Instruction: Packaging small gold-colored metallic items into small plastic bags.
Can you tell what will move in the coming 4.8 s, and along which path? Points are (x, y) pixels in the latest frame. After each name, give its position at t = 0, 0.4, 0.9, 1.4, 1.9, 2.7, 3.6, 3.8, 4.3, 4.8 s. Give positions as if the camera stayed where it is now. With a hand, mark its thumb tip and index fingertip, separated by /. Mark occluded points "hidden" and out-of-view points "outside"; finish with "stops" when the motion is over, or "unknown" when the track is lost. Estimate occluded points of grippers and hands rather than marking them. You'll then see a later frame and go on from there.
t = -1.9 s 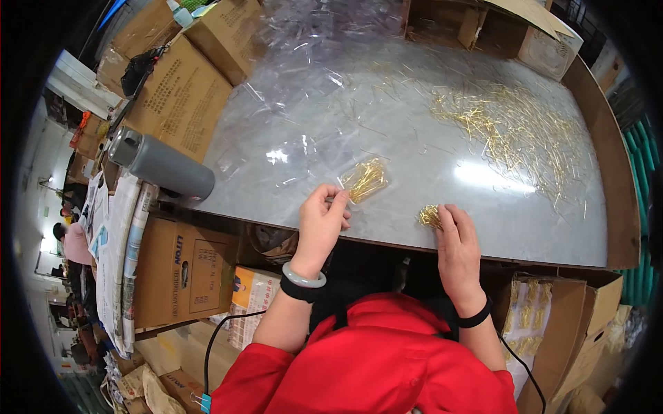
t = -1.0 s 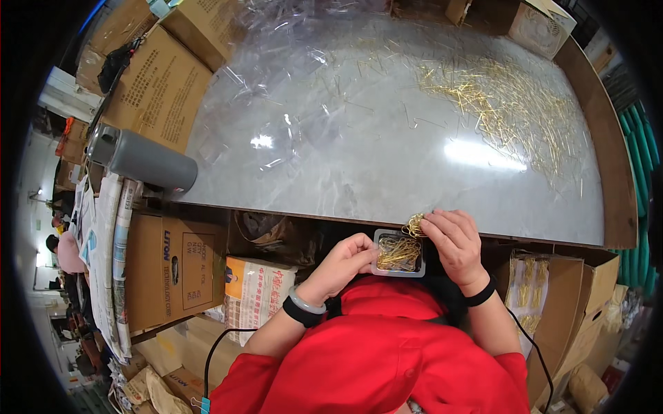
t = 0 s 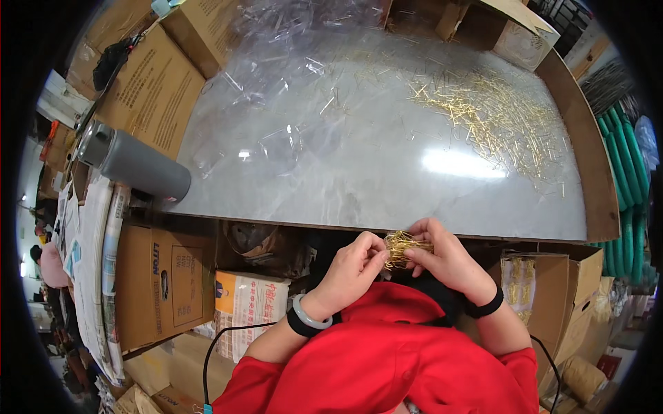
clear plastic tray of gold hooks: (401, 254) (398, 223) (397, 201) (401, 197) (397, 201) (396, 208) (393, 210) (391, 211) (391, 210) (395, 206)
small bunch of gold hooks: (403, 245) (398, 218) hidden hidden hidden hidden hidden hidden hidden hidden
left hand: (384, 255)/(381, 251) (380, 218)/(374, 194) (396, 218)/(391, 174) (400, 216)/(398, 174) (397, 218)/(395, 177) (396, 226)/(399, 186) (398, 234)/(397, 185) (395, 237)/(391, 177) stops
right hand: (407, 248)/(410, 234) (408, 208)/(406, 202) (407, 190)/(401, 174) (416, 183)/(413, 155) (397, 213)/(410, 168) (419, 201)/(422, 195) (398, 215)/(408, 195) (383, 226)/(397, 190) (386, 226)/(395, 201) (390, 216)/(402, 188)

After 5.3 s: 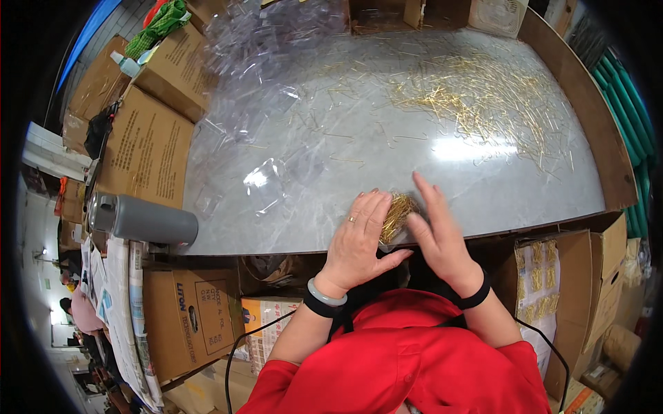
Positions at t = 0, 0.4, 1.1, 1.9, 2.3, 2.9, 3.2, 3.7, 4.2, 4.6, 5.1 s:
clear plastic tray of gold hooks: (394, 218) (393, 224) (390, 210) (417, 194) (415, 198) (417, 196) (418, 196) (417, 201) (413, 199) stops
left hand: (404, 250)/(389, 195) (404, 248)/(390, 201) (388, 229)/(378, 192) (386, 246)/(358, 185) (405, 232)/(380, 184) (419, 219)/(393, 173) (420, 215)/(410, 176) (418, 221)/(409, 188) (419, 219)/(407, 179) (420, 221)/(411, 183) (417, 223)/(407, 178)
right hand: (407, 222)/(416, 180) (410, 228)/(401, 198) (394, 237)/(393, 202) (407, 214)/(418, 178) (410, 221)/(420, 177) (443, 199)/(443, 179) (435, 198)/(442, 185) (437, 194)/(439, 186) (427, 190)/(431, 186) (429, 198)/(434, 179) (424, 213)/(433, 181)

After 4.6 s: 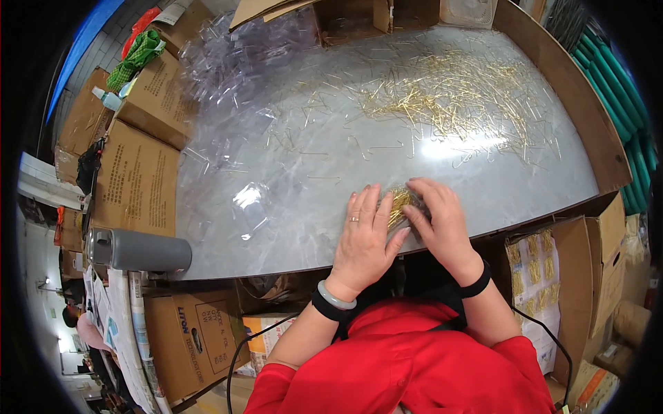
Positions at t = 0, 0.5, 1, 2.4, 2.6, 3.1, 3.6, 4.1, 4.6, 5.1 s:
clear plastic tray of gold hooks: (396, 208) (396, 205) (391, 212) (411, 206) (406, 207) (410, 198) (411, 200) (411, 202) (407, 205) (407, 208)
left hand: (403, 229)/(389, 193) (400, 232)/(384, 188) (389, 249)/(371, 184) (391, 256)/(353, 179) (401, 230)/(378, 182) (407, 218)/(403, 183) (413, 220)/(403, 186) (410, 219)/(405, 187) (410, 227)/(385, 174) (408, 240)/(384, 176)
right hand: (409, 206)/(412, 186) (407, 221)/(412, 188) (386, 240)/(393, 191) (406, 218)/(416, 181) (401, 224)/(411, 184) (431, 194)/(425, 164) (427, 189)/(426, 165) (424, 208)/(424, 179) (416, 214)/(426, 175) (399, 220)/(403, 178)

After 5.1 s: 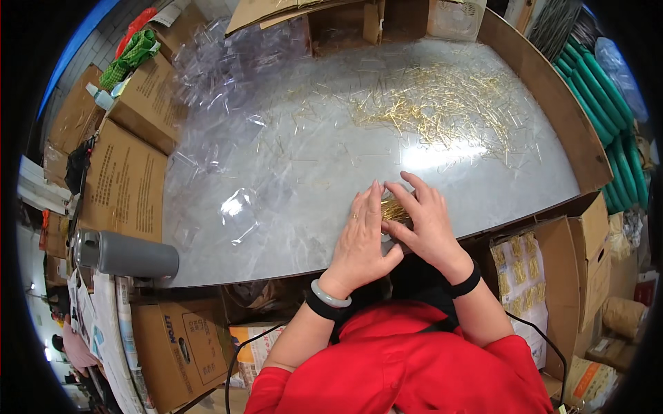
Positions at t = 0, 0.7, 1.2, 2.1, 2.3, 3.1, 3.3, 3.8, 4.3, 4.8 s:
clear plastic tray of gold hooks: (395, 212) (394, 215) (417, 204) (412, 202) (410, 203) (408, 200) (411, 202) (426, 221) (552, 287) (494, 342)
left hand: (396, 243)/(373, 181) (409, 262)/(363, 178) (403, 253)/(357, 178) (423, 233)/(400, 183) (415, 230)/(401, 187) (411, 227)/(401, 185) (413, 230)/(405, 187) (424, 260)/(405, 188) (408, 257)/(384, 187) (404, 247)/(380, 183)
right hand: (387, 224)/(391, 183) (382, 228)/(391, 192) (403, 219)/(412, 187) (422, 231)/(433, 180) (420, 220)/(420, 184) (424, 187)/(427, 168) (430, 190)/(430, 177) (453, 213)/(449, 216) (564, 296)/(560, 295) (508, 347)/(505, 349)

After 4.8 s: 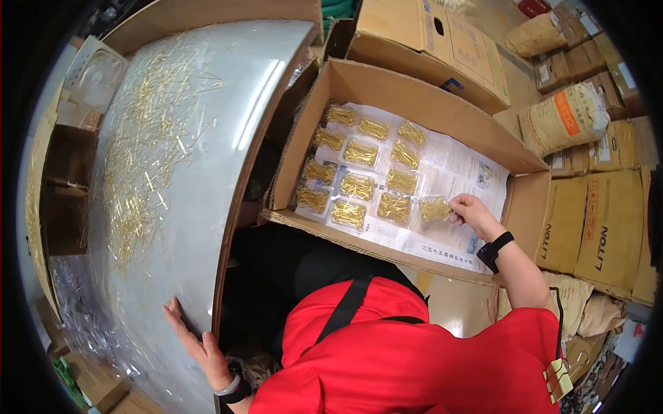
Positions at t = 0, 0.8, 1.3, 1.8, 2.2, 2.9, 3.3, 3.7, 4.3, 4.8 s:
clear plastic tray of gold hooks: (435, 209) (402, 239) (392, 237) (390, 234) (391, 234) (391, 234) (393, 234) (393, 234) (396, 237) (398, 239)
right hand: (450, 203)/(449, 207) (419, 235)/(419, 239) (408, 238)/(411, 242) (395, 237)/(404, 227) (391, 244)/(398, 229) (390, 233)/(393, 225) (413, 209)/(417, 203) (414, 207)/(412, 214) (413, 229)/(409, 229) (415, 234)/(409, 229)

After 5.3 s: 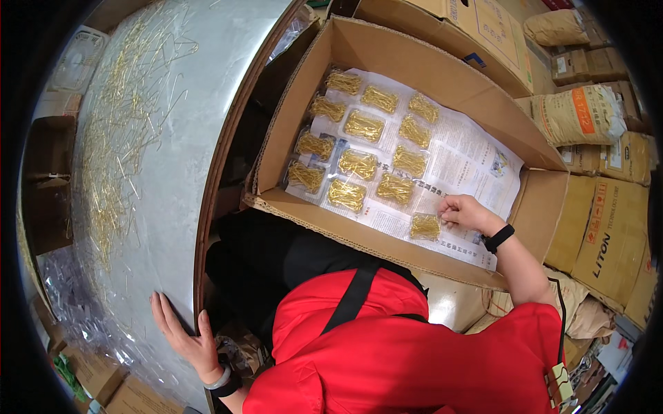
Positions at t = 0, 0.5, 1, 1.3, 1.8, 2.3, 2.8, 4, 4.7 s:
right hand: (441, 217)/(439, 216) (438, 223)/(439, 223) (416, 190)/(417, 199) (413, 200)/(415, 208) (424, 198)/(426, 203) (433, 201)/(430, 199) (446, 148)/(451, 127) (427, 131)/(422, 111) (120, 220)/(117, 213)

